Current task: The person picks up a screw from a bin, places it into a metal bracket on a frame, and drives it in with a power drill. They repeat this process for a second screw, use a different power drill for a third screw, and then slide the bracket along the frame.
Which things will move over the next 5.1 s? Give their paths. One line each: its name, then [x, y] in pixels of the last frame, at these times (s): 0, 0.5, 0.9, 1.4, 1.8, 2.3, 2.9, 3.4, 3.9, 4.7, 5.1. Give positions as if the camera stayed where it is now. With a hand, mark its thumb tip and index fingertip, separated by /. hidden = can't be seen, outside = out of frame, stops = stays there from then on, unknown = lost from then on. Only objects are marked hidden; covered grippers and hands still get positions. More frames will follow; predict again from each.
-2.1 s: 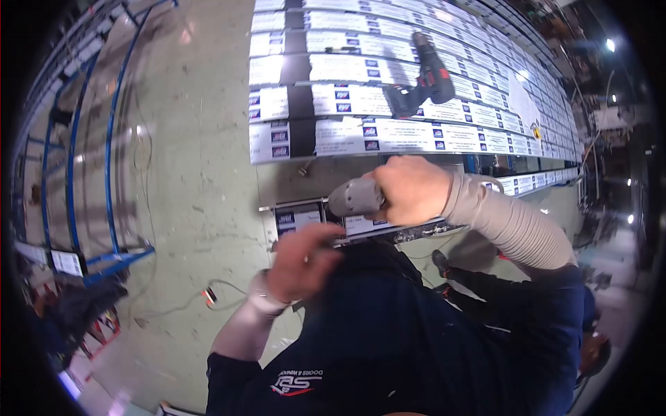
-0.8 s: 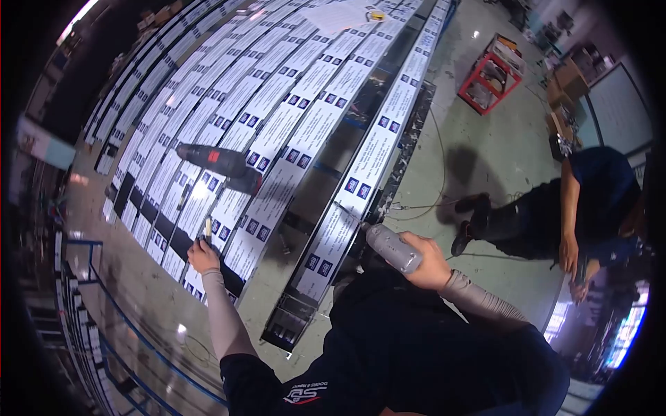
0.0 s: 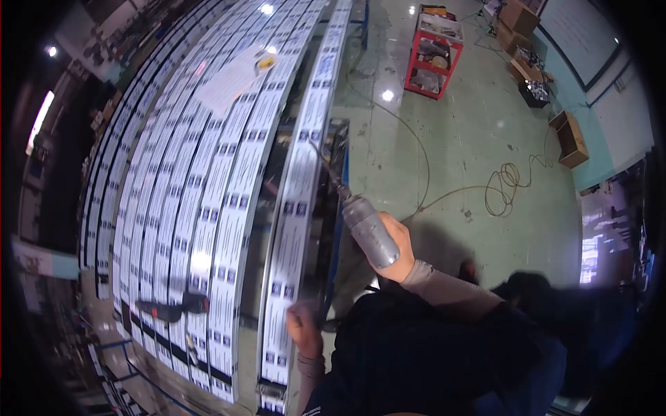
grey pneumatic screwdriver: [369, 231] [584, 113] [502, 120] [456, 181] [456, 97] [415, 62] [378, 85] [354, 102] [371, 159] [331, 288] [295, 304]
metal screw: hidden hidden hidden hidden hidden hidden hidden hidden [445, 225] [346, 356] [312, 366]
left hand: [303, 307]/[306, 302] [412, 144]/[411, 145] [432, 66]/[430, 65] [435, 18]/[434, 17] [422, 35]/[423, 35] [441, 26]/[441, 28] [423, 39]/[421, 40] [390, 68]/[399, 70] [446, 224]/[443, 220] [343, 358]/[339, 352] [311, 368]/[308, 361]
right hand: [361, 243]/[362, 218] [573, 97]/[577, 91] [504, 119]/[504, 118] [445, 175]/[447, 184] [451, 91]/[455, 99] [413, 57]/[415, 65] [380, 77]/[375, 86] [359, 94]/[350, 102] [383, 159]/[367, 161] [346, 291]/[333, 296] [309, 313]/[296, 313]

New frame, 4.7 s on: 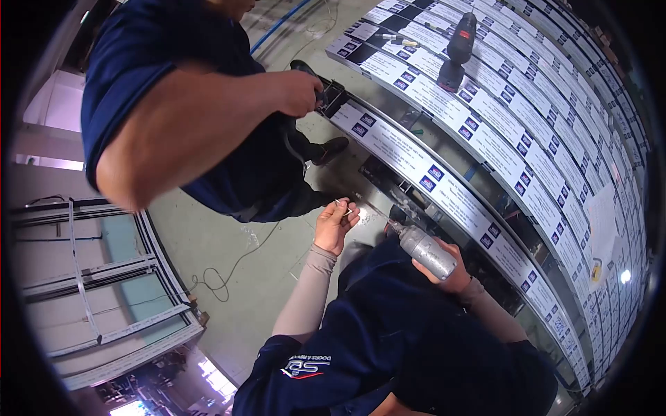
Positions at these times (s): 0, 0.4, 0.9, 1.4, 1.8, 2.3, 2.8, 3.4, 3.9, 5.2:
grey pneumatic screwdriver: [427, 252] [432, 207] [418, 189] [425, 186] [426, 186] [420, 186] [411, 186] [445, 167] [378, 111] [299, 47]
metal screw: [341, 205] [348, 154] [350, 120] [353, 117] [359, 119] [356, 121] [351, 127] [373, 103] [333, 91] hidden
left hand: [341, 202]/[348, 200] [345, 161]/[352, 161] [344, 128]/[352, 129] [346, 127]/[354, 129] [351, 129]/[362, 133] [349, 134]/[359, 136] [345, 138]/[354, 141] [367, 109]/[379, 113] [334, 103]/[341, 101] [249, 98]/[252, 94]
right hand: [416, 263]/[418, 248] [418, 216]/[422, 201] [404, 196]/[408, 184] [411, 195]/[414, 180] [412, 194]/[416, 181] [409, 195]/[412, 181] [412, 203]/[407, 171] [428, 182]/[429, 173] [367, 124]/[371, 116] [292, 58]/[297, 54]

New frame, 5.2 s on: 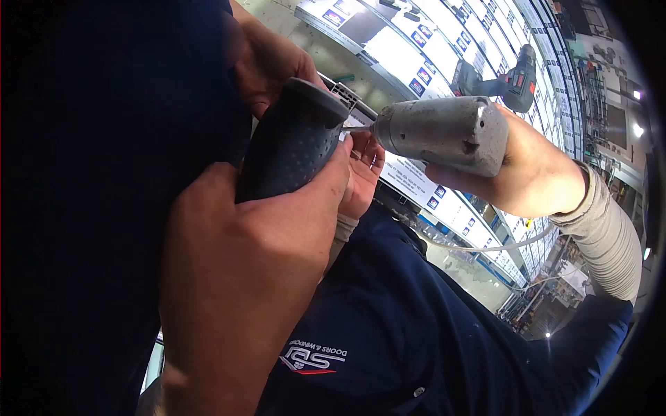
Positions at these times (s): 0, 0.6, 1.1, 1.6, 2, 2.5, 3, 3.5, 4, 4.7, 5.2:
grey pneumatic screwdriver: [439, 133] [456, 157] [456, 153] [415, 132] [414, 149] [411, 145] [418, 142] [488, 212] [458, 218] [469, 217] [444, 151]
metal screw: hidden hidden hidden hidden hidden hidden hidden [284, 150] [301, 146] [317, 129] [331, 122]
left hand: [197, 156]/[207, 152] [341, 129]/[353, 128] [338, 130]/[353, 127] [221, 172]/[236, 161] [172, 190]/[184, 180] [181, 180]/[194, 170] [207, 144]/[218, 135] [279, 146]/[287, 145] [286, 130]/[303, 138] [309, 115]/[324, 124] [326, 125]/[335, 116]
right hand: [437, 181]/[423, 145] [456, 197]/[439, 158] [455, 192]/[449, 155] [420, 171]/[418, 120] [438, 173]/[408, 127] [439, 170]/[404, 133] [433, 176]/[411, 140] [478, 239]/[477, 214] [449, 246]/[438, 205] [455, 241]/[455, 203] [446, 186]/[445, 143]

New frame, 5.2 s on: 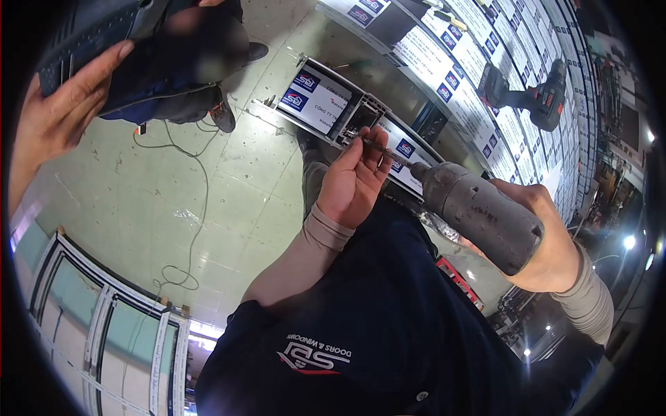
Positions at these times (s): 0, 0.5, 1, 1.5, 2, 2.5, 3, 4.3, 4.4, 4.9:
grey pneumatic screwdriver: [481, 215] [464, 201] [374, 149] [368, 154] [378, 148] [452, 174] [453, 289] [392, 298] [401, 295] [421, 309]
black and red cordless drill: [548, 100] [548, 100] [548, 100] [548, 100] [548, 100] [548, 100] [548, 100] [574, 157] [579, 209] [523, 300]
metal screw: [361, 137] [353, 136] [346, 134] [339, 133] [339, 133] hidden hidden hidden hidden hidden
left hand: [356, 142]/[366, 133] [347, 140]/[357, 129] [494, 239]/[465, 166] [484, 230]/[464, 189] [470, 225]/[452, 176] [489, 218]/[464, 148] [399, 234]/[392, 232] [587, 180]/[578, 159] [589, 232]/[589, 211] [527, 310]/[527, 299]
right hand: [478, 249]/[483, 206] [465, 250]/[466, 178] [460, 222]/[430, 156] [428, 225]/[412, 159] [419, 209]/[421, 161] [450, 212]/[428, 170] [445, 285]/[441, 276] [391, 298]/[388, 299] [400, 295]/[397, 296] [422, 308]/[417, 309]

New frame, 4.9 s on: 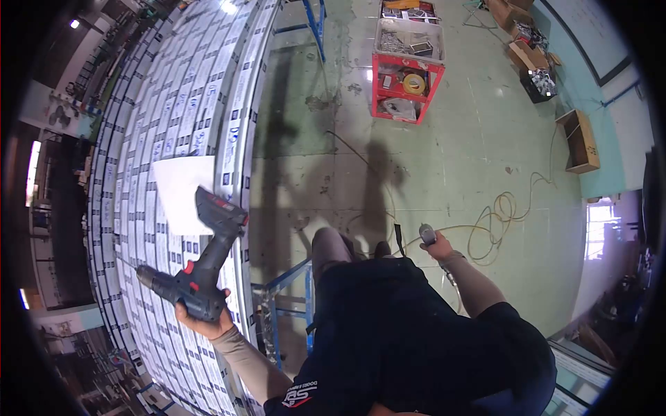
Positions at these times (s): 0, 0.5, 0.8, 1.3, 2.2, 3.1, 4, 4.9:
grey pneumatic screwdriver: [428, 235] [426, 138] [432, 57] [409, 15] hidden hidden hidden [400, 14]
black and red cordless drill: [189, 292] [292, 56] [366, 26] [404, 34] hidden hidden hidden [387, 17]
long aluminium frame profile with brackets: [234, 156] [234, 156] [234, 156] [234, 156] [234, 156] [234, 156] [234, 156] outside
left hand: [176, 305]/[179, 274] [292, 58]/[303, 55] [367, 24]/[378, 30] [411, 37]/[412, 45] [242, 127]/[247, 135] outside outside outside
right hand: [420, 246]/[433, 236] [422, 148]/[437, 139] [432, 63]/[440, 53] [414, 19]/[416, 13] [314, 73]/[312, 72] outside outside outside

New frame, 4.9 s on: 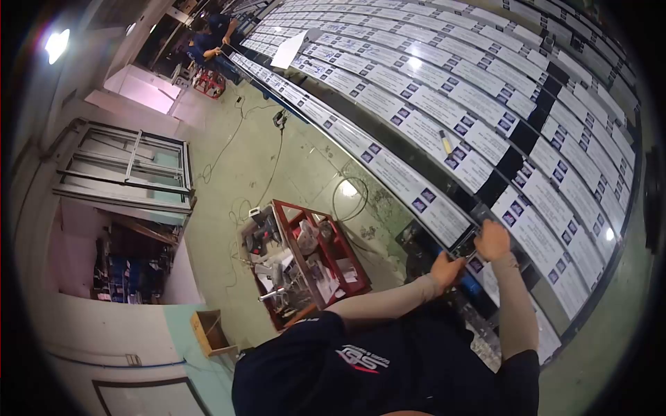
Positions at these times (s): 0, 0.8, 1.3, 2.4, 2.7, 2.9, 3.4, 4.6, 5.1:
long aluminium frame profile with brackets: [333, 123] [322, 111] [365, 158] [332, 119] [343, 126] [353, 142] [355, 140] [330, 118] [319, 107]
left hand: [463, 259]/[455, 256] [458, 253]/[452, 253] [460, 290]/[456, 290] [457, 252]/[452, 251] [454, 257]/[451, 256] [452, 253]/[450, 251] [447, 240]/[450, 249] [446, 239]/[440, 250] [447, 242]/[448, 252]
right hand: [475, 240]/[483, 232] [477, 239]/[483, 237] [474, 269]/[484, 262] [476, 238]/[481, 233] [476, 240]/[481, 232] [479, 235]/[484, 228] [473, 234]/[480, 232] [474, 229]/[482, 235] [475, 227]/[478, 233]

